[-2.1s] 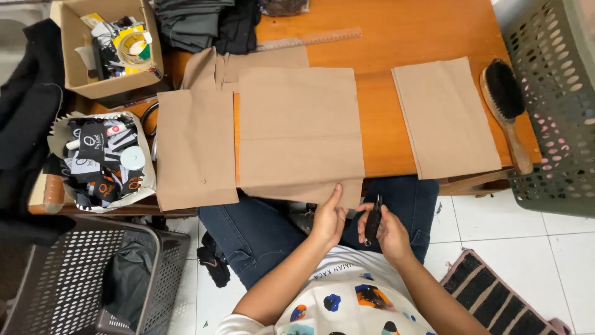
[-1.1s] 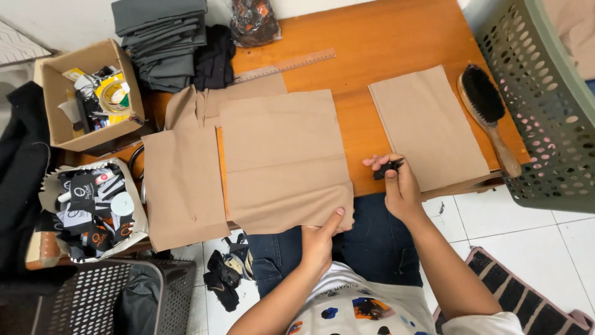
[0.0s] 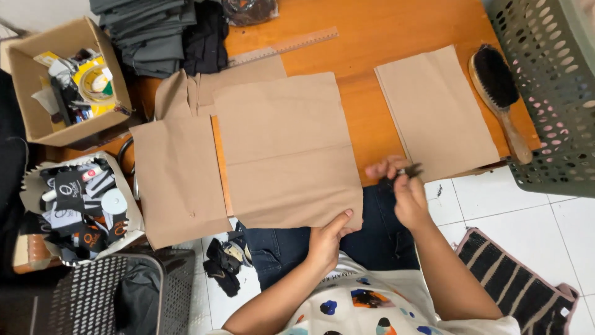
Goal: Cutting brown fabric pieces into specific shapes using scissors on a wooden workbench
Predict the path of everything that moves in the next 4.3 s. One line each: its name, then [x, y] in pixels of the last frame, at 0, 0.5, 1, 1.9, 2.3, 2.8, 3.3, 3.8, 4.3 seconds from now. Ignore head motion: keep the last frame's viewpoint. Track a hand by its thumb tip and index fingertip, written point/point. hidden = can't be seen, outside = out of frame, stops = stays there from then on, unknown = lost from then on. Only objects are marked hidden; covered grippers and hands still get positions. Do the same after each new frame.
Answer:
black thread snips: [402, 174] [379, 228] [371, 221] [372, 227] stops
left hand: [352, 210]/[344, 203] [362, 211]/[344, 198] [356, 206]/[352, 202] [364, 218]/[355, 208] stops
right hand: [408, 175]/[390, 177] [389, 218]/[369, 230] [379, 210]/[359, 222] [375, 211]/[365, 238] [377, 209]/[368, 243] [376, 207]/[368, 243] [377, 209]/[368, 238] [376, 208]/[369, 244] [376, 207]/[367, 239]

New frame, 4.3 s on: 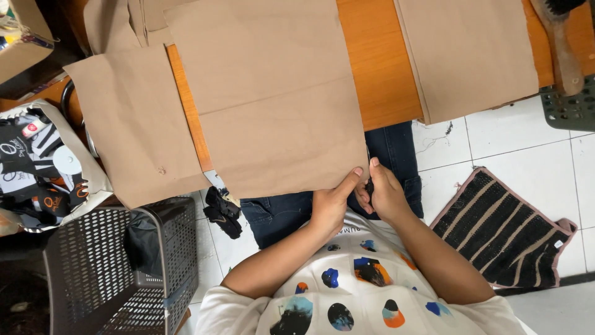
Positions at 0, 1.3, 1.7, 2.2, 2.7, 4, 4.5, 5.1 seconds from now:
black thread snips: [370, 179] [368, 173] [368, 172] [368, 172] [367, 171] [366, 163] stops
left hand: [361, 173]/[347, 157] [362, 175]/[361, 182] [362, 173]/[363, 181] [363, 174]/[363, 184] [363, 174]/[363, 181] [362, 177]/[360, 173] stops
right hand: [375, 158]/[363, 194] [373, 156]/[355, 188] [372, 154]/[358, 190] [374, 154]/[356, 183] [373, 153]/[356, 185] [376, 149]/[357, 172] stops

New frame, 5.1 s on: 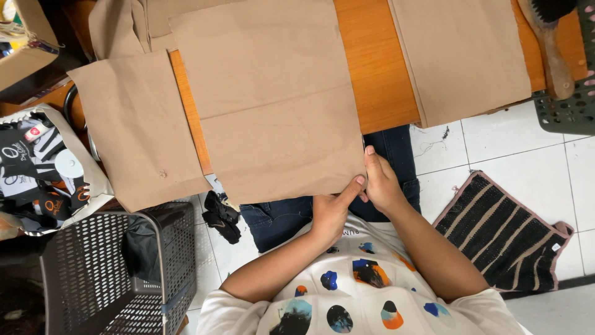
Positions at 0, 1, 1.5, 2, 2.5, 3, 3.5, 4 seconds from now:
left hand: [363, 179]/[361, 178] [363, 181]/[352, 165] [363, 179]/[363, 179] [362, 180]/[362, 178] [363, 180]/[361, 175] [363, 180]/[361, 176] [361, 181]/[360, 178] [362, 180]/[363, 181]
right hand: [374, 152]/[355, 176] [373, 147]/[354, 173] [373, 140]/[352, 170] stops

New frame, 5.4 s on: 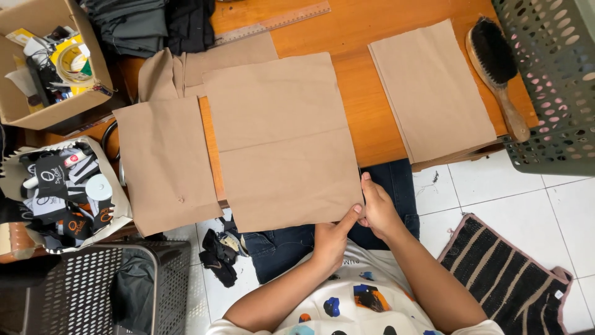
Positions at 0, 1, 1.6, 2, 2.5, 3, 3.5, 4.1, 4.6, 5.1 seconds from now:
black thread snips: [363, 189] [363, 189] [362, 189] [362, 188] [363, 189] [364, 190] [363, 190] [376, 188] [385, 183] [368, 205]
right hand: [366, 173]/[350, 199] [366, 172]/[351, 199] [366, 171]/[350, 198] [366, 167]/[351, 196] [366, 169]/[351, 197] [366, 170]/[352, 197] [365, 172]/[350, 197] [359, 189]/[359, 185] [369, 179]/[367, 179] [374, 192]/[359, 223]

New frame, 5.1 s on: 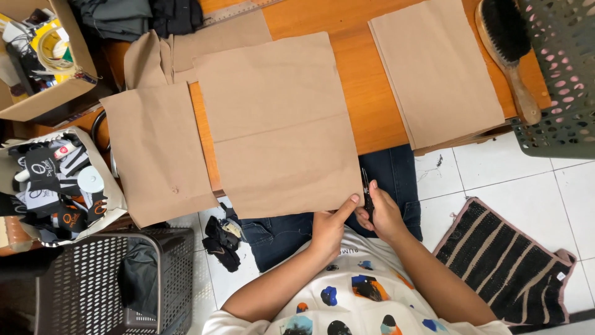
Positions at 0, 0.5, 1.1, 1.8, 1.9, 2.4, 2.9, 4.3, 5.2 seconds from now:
black thread snips: [367, 194] [364, 192] [364, 191] [363, 191] [363, 190] [365, 190] [364, 190] [364, 192] [386, 181]
left hand: [360, 200]/[346, 184] [363, 198]/[357, 192] [361, 197]/[361, 202] [361, 199]/[361, 204] [361, 199]/[361, 204] [362, 198]/[362, 205] [362, 198]/[361, 204] [360, 199]/[360, 207] [268, 204]/[260, 194]
right hand: [373, 180]/[358, 212] [369, 180]/[350, 203] [369, 179]/[350, 203] [369, 180]/[348, 203] [369, 178]/[349, 202] [369, 179]/[349, 201] [369, 179]/[352, 203] [369, 179]/[349, 202] [370, 183]/[372, 186]

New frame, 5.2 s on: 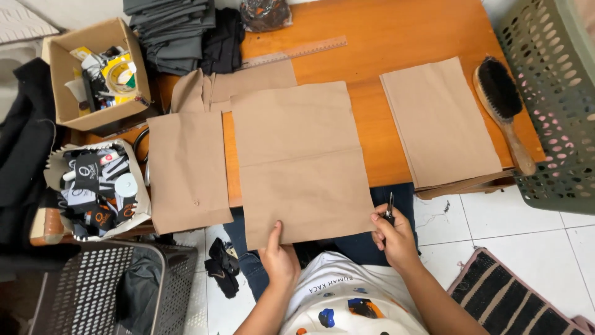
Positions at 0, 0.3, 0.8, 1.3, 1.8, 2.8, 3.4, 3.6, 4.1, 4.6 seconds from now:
square brown fabric piece with a center crease: [301, 162] [299, 166] [298, 169] [304, 166] [331, 137] [302, 155] [305, 153] [305, 152] [309, 154] [312, 149]
black thread snips: [389, 215] [382, 222] [388, 221] [386, 225] [442, 124] [400, 133] [366, 161] [424, 132] [366, 134] [357, 159]
left hand: [277, 224]/[271, 215] [247, 232]/[230, 222] [309, 198]/[301, 164] [342, 194]/[351, 148] [324, 117]/[302, 92] [299, 162]/[295, 134] [300, 159]/[297, 132] [300, 160]/[297, 132] [300, 168]/[280, 144] [294, 184]/[274, 159]
right hand: [374, 216]/[375, 218] [368, 224]/[377, 233] [376, 227]/[378, 227] [378, 230]/[387, 236] [432, 127]/[441, 127] [398, 120]/[390, 124] [349, 154]/[348, 171] [427, 110]/[430, 92] [355, 144]/[373, 135] [351, 162]/[364, 159]

